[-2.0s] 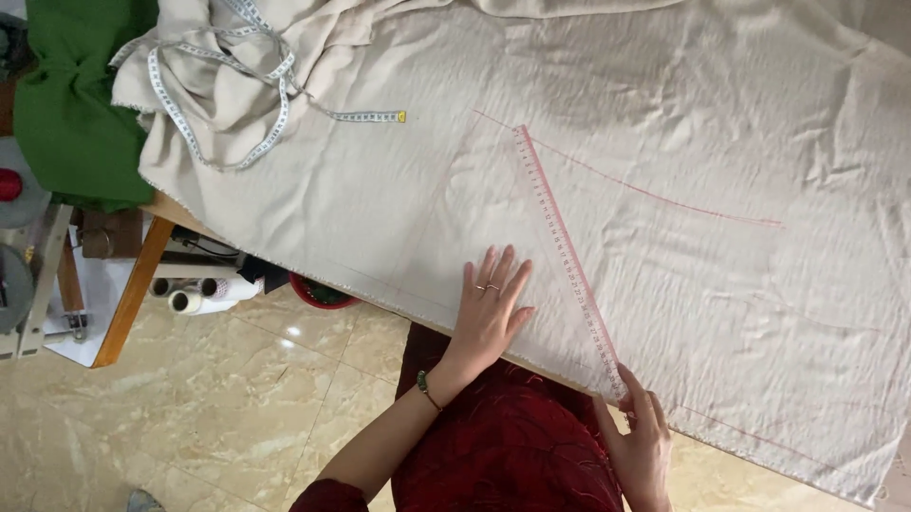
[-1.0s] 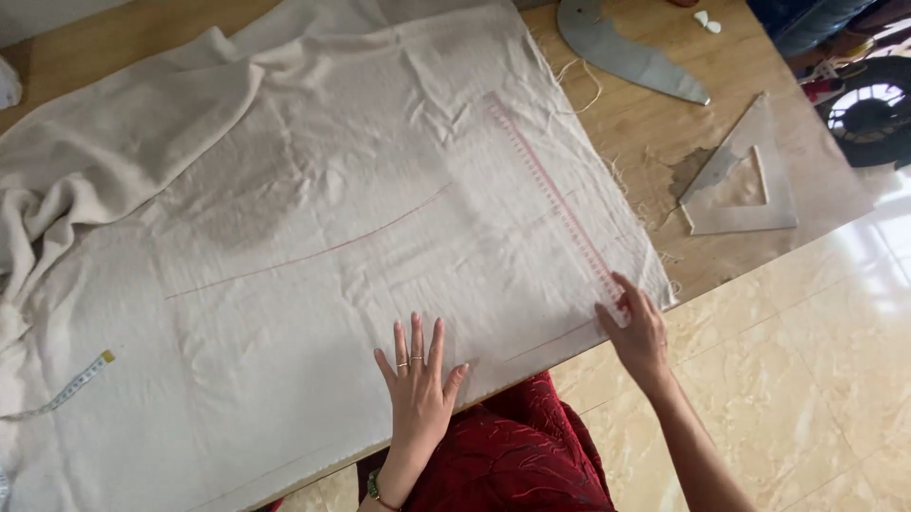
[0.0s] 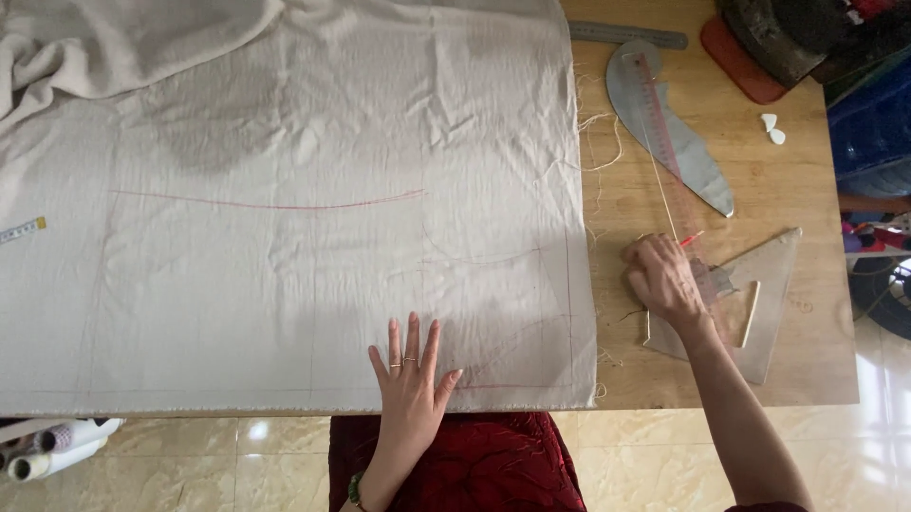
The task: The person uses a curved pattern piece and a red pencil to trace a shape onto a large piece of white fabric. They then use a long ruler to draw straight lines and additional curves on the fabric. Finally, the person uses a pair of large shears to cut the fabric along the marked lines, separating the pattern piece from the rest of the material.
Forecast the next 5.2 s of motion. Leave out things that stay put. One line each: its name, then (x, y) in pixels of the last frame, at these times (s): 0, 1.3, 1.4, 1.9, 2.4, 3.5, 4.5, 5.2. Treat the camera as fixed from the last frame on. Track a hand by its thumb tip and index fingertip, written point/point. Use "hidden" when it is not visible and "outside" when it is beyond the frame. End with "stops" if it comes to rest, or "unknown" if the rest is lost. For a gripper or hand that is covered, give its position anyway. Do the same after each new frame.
large black shears: hidden hidden hidden hidden hidden (208, 4) hidden outside
large white fabric: (270, 213) (270, 213) (270, 213) (270, 213) (227, 188) (68, 190) outside outside
left hand: (459, 372)/(435, 323) (120, 509)/(59, 488) outside/(20, 502) (48, 451)/outside (15, 399)/outside (1, 398)/outside outside outside
right hand: (639, 274)/(629, 263) (192, 363)/(172, 349) (156, 361)/(136, 345) (130, 74)/(116, 38) (229, 1)/outside (220, 29)/(223, 30) unknown

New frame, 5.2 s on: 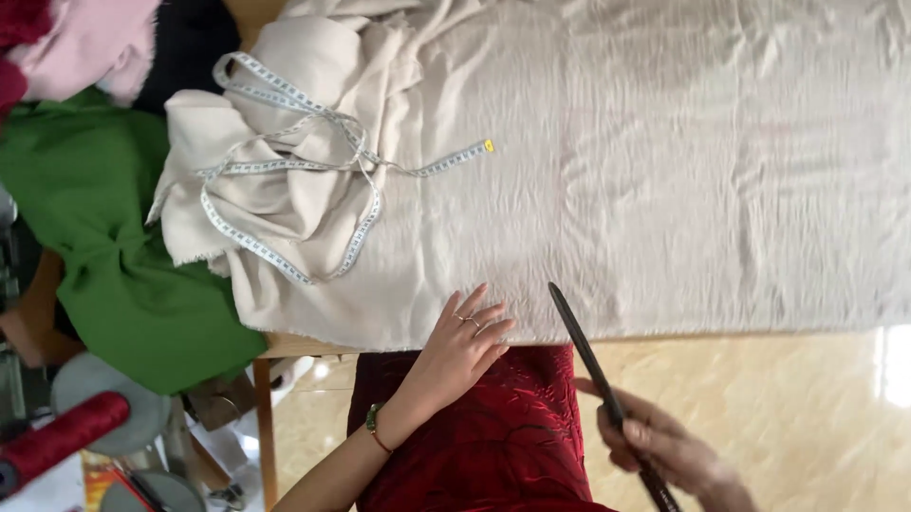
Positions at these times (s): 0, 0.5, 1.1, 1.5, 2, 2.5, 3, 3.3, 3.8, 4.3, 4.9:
large black shears: (609, 401) (584, 459) (563, 468) (548, 421) (538, 410) (535, 372) (536, 332) (534, 333) (536, 295) (538, 250) (538, 219)
large white fabric: (555, 171) (555, 171) (562, 205) (564, 211) (554, 208) (553, 201) (554, 188) (550, 183) (545, 180) (542, 177) (537, 174)
left hand: (504, 347)/(513, 324) (501, 342)/(515, 330) (505, 324)/(510, 326) (508, 326)/(512, 329) (508, 326)/(512, 330) (510, 327)/(513, 330) (510, 329)/(510, 331) (510, 330)/(501, 334) (507, 327)/(508, 331) (507, 332)/(508, 330) (508, 332)/(495, 333)
right hand: (626, 430)/(577, 383) (587, 498)/(557, 443) (575, 490)/(549, 450) (547, 443)/(542, 400) (539, 430)/(528, 395) (533, 385)/(511, 382) (533, 350)/(518, 365) (528, 343)/(512, 358) (532, 302)/(526, 336) (538, 256)/(516, 289) (540, 218)/(520, 258)

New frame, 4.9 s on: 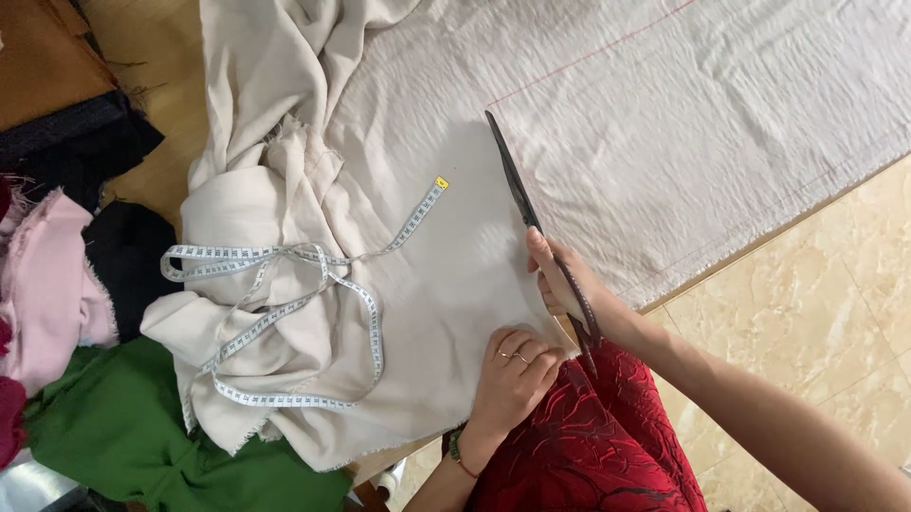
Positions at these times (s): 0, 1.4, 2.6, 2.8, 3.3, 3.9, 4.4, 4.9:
large black shears: (532, 228) (750, 360) outside outside outside outside outside outside
large white fabric: (505, 192) (542, 146) (723, 17) stops
left hand: (566, 350)/(554, 360) (663, 323)/(668, 307) outside outside outside outside outside outside
right hand: (534, 229)/(537, 272) (771, 384)/(717, 364) outside outside outside outside outside outside

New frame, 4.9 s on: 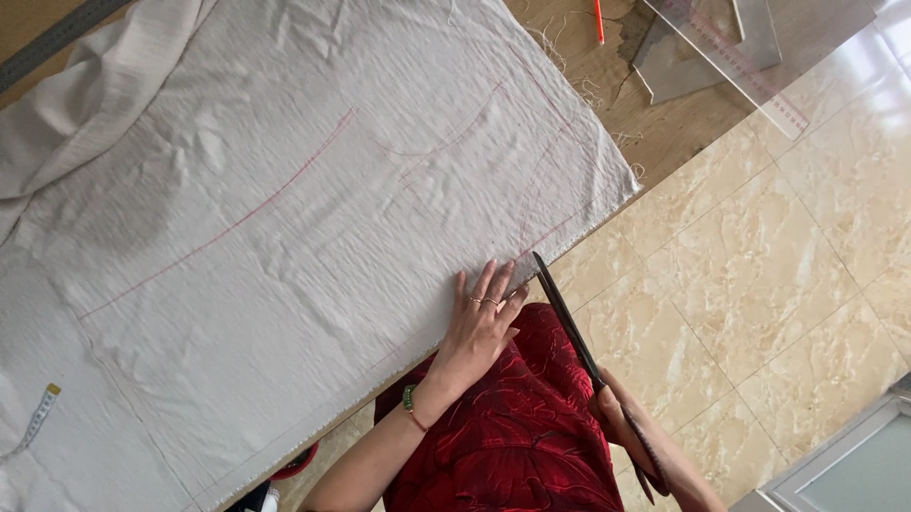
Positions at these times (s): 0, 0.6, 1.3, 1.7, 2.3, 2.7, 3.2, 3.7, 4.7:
large black shears: (592, 370) (570, 360) (555, 370) (526, 322) (517, 303) (514, 292) (507, 294) (506, 297) (508, 274)
left hand: (511, 327)/(528, 286) (518, 324)/(523, 275) (510, 330)/(512, 273) (507, 331)/(512, 273) (496, 322)/(497, 263) (484, 320)/(484, 261) (486, 329)/(487, 265) (494, 324)/(503, 273) (485, 321)/(489, 263)
right hand: (604, 391)/(598, 366) (565, 379)/(561, 352) (554, 389)/(541, 376) (520, 337)/(512, 323) (509, 320)/(500, 345) (504, 304)/(491, 316) (500, 310)/(476, 323) (494, 314)/(472, 327) (498, 286)/(474, 310)

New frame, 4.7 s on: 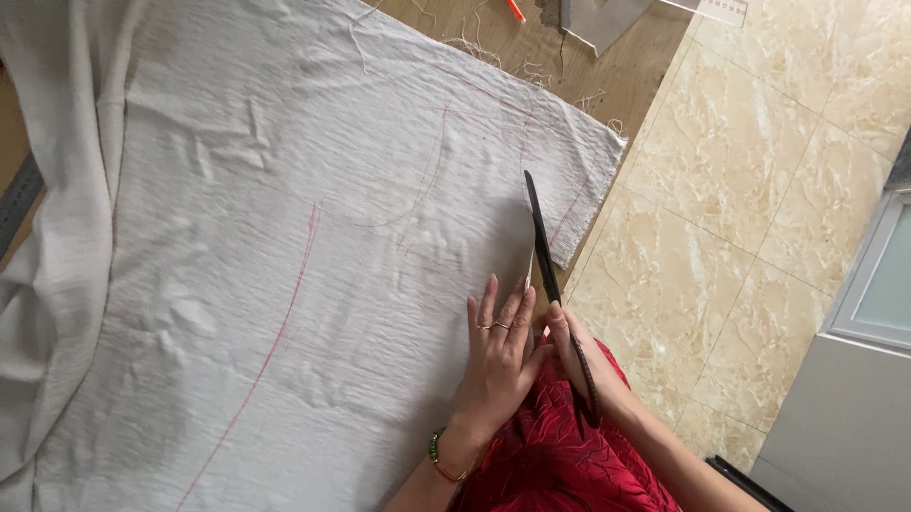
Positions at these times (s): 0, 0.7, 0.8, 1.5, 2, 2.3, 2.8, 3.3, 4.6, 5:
large black shears: (552, 289) (547, 283) (546, 282) (529, 252) (526, 246) (525, 233) (526, 219) (523, 221) (633, 182) (659, 144)
left hand: (555, 346)/(532, 290) (536, 337)/(529, 289) (531, 336)/(524, 289) (509, 337)/(508, 292) (505, 337)/(501, 290) (505, 335)/(501, 289) (500, 332)/(498, 287) (500, 334)/(498, 290) (602, 290)/(599, 262) (636, 223)/(617, 194)
right hand: (552, 307)/(536, 338) (541, 299)/(541, 332) (544, 300)/(538, 332) (527, 269)/(507, 298) (525, 256)/(509, 296) (525, 241)/(511, 282) (527, 223)/(507, 267) (525, 223)/(508, 267) (650, 179)/(624, 221) (676, 135)/(656, 183)

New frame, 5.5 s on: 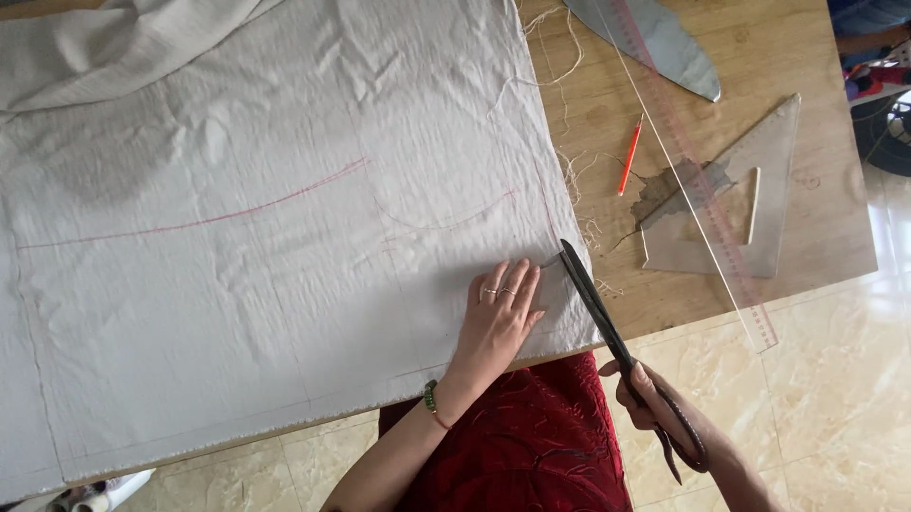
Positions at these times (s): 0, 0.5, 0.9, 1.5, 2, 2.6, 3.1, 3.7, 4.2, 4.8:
large black shears: (621, 354) (614, 326) (606, 318) (597, 306) (589, 293) (579, 275) (585, 277) (577, 302) (695, 196) (681, 186)
large white fabric: (270, 228) (270, 228) (270, 228) (278, 227) (279, 229) (277, 228) (284, 249) stops
left hand: (541, 311)/(535, 268) (546, 295)/(534, 263) (546, 295)/(536, 264) (542, 297)/(536, 264) (541, 296)/(534, 260) (542, 292)/(534, 258) (540, 293)/(537, 261) (461, 348)/(457, 327) (489, 382)/(482, 367) (565, 244)/(549, 237)
right hand: (633, 365)/(599, 378) (620, 345)/(600, 339) (613, 337)/(594, 339) (602, 322)/(597, 344) (594, 307)/(589, 337) (582, 292)/(575, 311) (592, 301)/(606, 328) (599, 328)/(596, 304) (696, 237)/(713, 199) (711, 163)/(675, 212)

